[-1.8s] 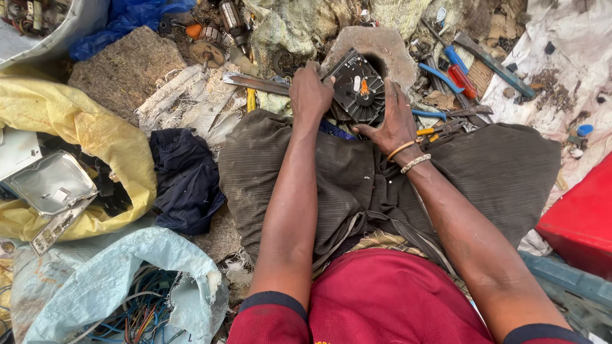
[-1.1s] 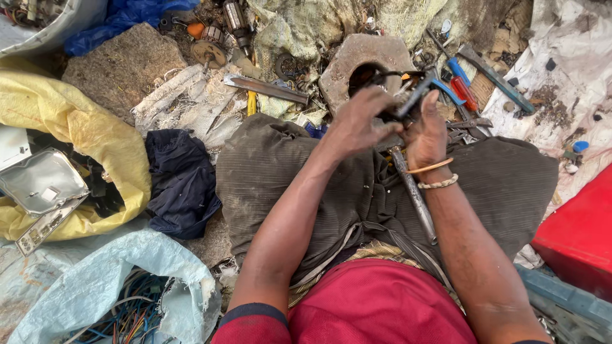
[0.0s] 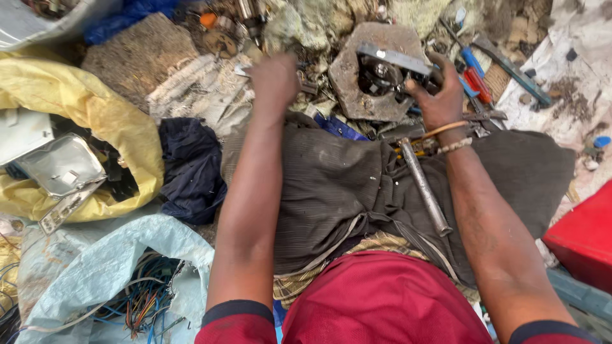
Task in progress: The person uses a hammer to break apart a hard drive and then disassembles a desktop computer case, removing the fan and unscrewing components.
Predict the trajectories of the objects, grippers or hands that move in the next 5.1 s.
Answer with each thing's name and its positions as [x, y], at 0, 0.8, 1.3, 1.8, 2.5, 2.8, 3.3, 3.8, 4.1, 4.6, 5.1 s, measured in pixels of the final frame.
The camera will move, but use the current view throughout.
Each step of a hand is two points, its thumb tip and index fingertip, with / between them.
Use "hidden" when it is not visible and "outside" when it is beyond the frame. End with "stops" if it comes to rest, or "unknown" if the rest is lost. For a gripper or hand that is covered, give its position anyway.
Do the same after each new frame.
black hard drive: [394, 69] [420, 82] [447, 111] [451, 107] [419, 91] [415, 88] [394, 80] [395, 62] [403, 58] [417, 82] [431, 87]
steel chisel: [277, 79] [327, 43] outside [540, 88] [503, 78] [483, 78] [433, 52] [431, 41] [439, 31] [458, 65] [494, 56]
left hand: [287, 70]/[288, 75] [316, 40]/[309, 37] [493, 61]/[499, 24] [460, 76]/[471, 56] [424, 80]/[440, 50] [433, 71]/[426, 74] [436, 56]/[425, 69] [428, 67]/[427, 64] [433, 61]/[428, 62] [430, 66]/[427, 63] [432, 75]/[437, 52]
right hand: [405, 84]/[427, 60] [426, 93]/[445, 66] [480, 80]/[449, 70] [477, 84]/[440, 79] [457, 77]/[485, 56] [462, 84]/[480, 78] [445, 91]/[445, 86] [445, 74]/[448, 67] [452, 61]/[449, 54] [443, 84]/[445, 72] [433, 66]/[452, 36]

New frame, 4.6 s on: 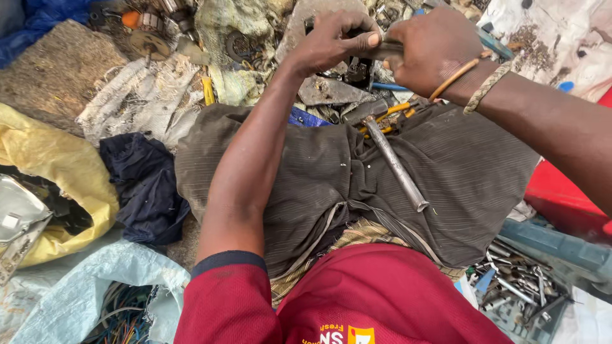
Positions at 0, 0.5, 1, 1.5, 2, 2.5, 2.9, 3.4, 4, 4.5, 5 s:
black hard drive: [357, 69] [360, 73] [350, 78] [349, 73] [348, 74] [350, 75] [350, 73] [331, 67] [331, 67] [331, 67] [355, 67]
steel chisel: [387, 49] [381, 43] [397, 63] [394, 46] [391, 52] [388, 55] [385, 59] [411, 95] [363, 31] [294, 31] [390, 21]
metal-handled hammer: [391, 158] [391, 158] [380, 130] [559, 140] [541, 98] [526, 103] [485, 104] [498, 160] [434, 97] [375, 70] [455, 153]
left hand: [379, 42]/[378, 39] [382, 52]/[384, 27] [374, 69]/[380, 32] [374, 56]/[376, 20] [371, 59]/[375, 27] [368, 64]/[375, 27] [371, 62]/[375, 23] [404, 87]/[411, 83] [380, 47]/[380, 48] [330, 53]/[314, 15] [349, 43]/[358, 27]
right hand: [395, 59]/[395, 47] [377, 46]/[391, 10] [377, 149]/[387, 130] [488, 171]/[524, 150] [469, 120]/[502, 112] [471, 130]/[494, 134] [453, 114]/[469, 119] [466, 161]/[480, 162] [407, 112]/[429, 88] [359, 96]/[383, 67] [435, 166]/[437, 148]

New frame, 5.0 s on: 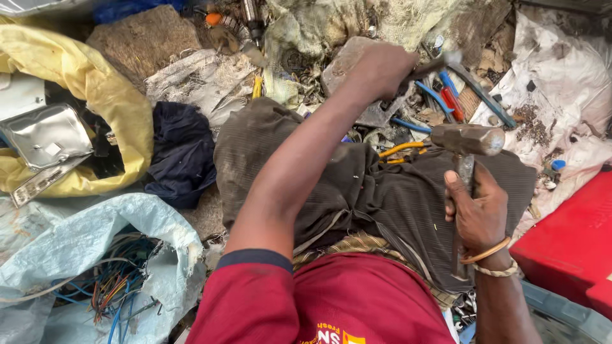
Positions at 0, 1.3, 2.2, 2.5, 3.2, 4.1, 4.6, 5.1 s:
black hard drive: [394, 94] hidden hidden hidden hidden [352, 66] [353, 101] [357, 99]
steel chisel: [428, 66] [423, 109] [415, 103] [415, 105] [417, 106] [386, 67] stops
metal-handled hammer: [465, 174] [494, 149] [595, 176] [587, 211] [602, 192] [396, 178] [403, 179] [402, 186]
left hand: [392, 75]/[402, 65] [392, 118]/[397, 111] [392, 127]/[403, 95] [394, 126]/[397, 105] [392, 125]/[405, 96] [356, 89]/[353, 73] [331, 60]/[323, 56] [353, 53]/[338, 35]
right hand: [448, 174]/[451, 165] [489, 152]/[486, 153] [553, 153]/[563, 138] [581, 157]/[584, 147] outside [389, 155]/[387, 154] [400, 148]/[402, 141] outside

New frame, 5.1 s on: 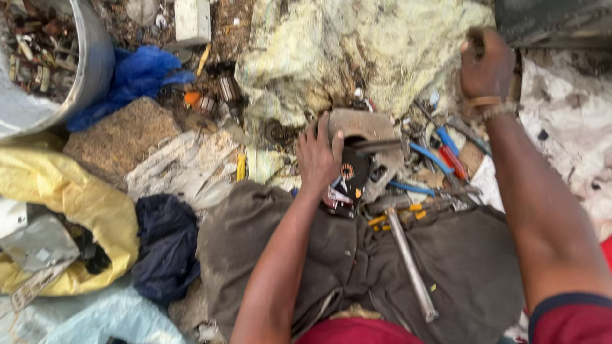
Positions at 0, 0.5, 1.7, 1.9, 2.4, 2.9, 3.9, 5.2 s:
black hard drive: [346, 182] [346, 178] outside stops
left hand: [339, 134]/[324, 113] [336, 130]/[321, 112] outside outside outside outside unknown
right hand: [463, 41]/[470, 27] outside outside outside outside outside [488, 290]/[472, 275] [411, 229]/[407, 223]

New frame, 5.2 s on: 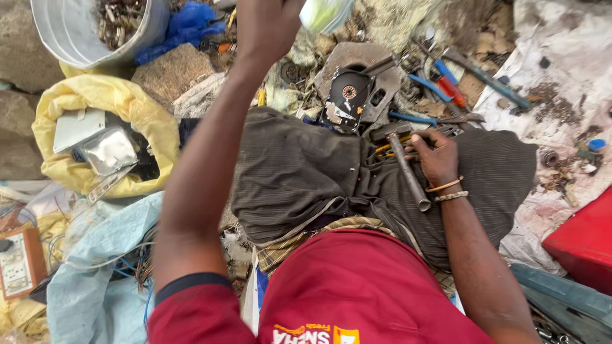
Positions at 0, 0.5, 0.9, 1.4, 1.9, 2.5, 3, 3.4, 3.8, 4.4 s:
black hard drive: [346, 98] [341, 91] [340, 91] [334, 75] [371, 77] [365, 76] stops
steel chisel: [379, 66] [379, 66] [379, 66] [432, 68] [432, 101] [395, 96] [389, 106] [382, 108] [364, 99] [376, 105]
right hand: [412, 137]/[410, 134] [396, 136]/[395, 133] [379, 79]/[397, 54] [456, 77]/[460, 75] [458, 117]/[456, 112] [417, 102]/[416, 98] [410, 117]/[410, 112] [399, 112]/[399, 117] [376, 97]/[385, 114] [381, 113]/[391, 115]

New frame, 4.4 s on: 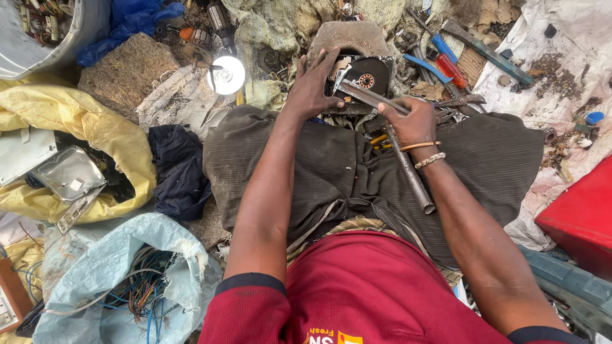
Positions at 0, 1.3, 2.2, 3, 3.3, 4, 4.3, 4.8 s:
black hard drive: [361, 80] [370, 88] [353, 61] [336, 70] [348, 68] [348, 72] [350, 65] [347, 71]
steel chisel: [371, 97] [369, 122] [379, 74] [350, 73] [359, 62] [346, 46] [349, 47] [347, 53]
metal-handled hammer: [408, 169] [408, 169] [408, 169] [408, 169] [408, 169] [413, 164] [384, 120] [340, 82]
left hand: [344, 110]/[338, 47] [364, 78]/[375, 72] [343, 64]/[342, 46] [344, 81]/[333, 48] [355, 69]/[352, 37] [357, 68]/[331, 12] stops
right hand: [377, 107]/[387, 106] [389, 133]/[388, 122] [394, 82]/[394, 73] [352, 72]/[344, 64] [349, 74]/[349, 44] [391, 143]/[404, 139] [401, 116]/[395, 101] [365, 74]/[375, 68]

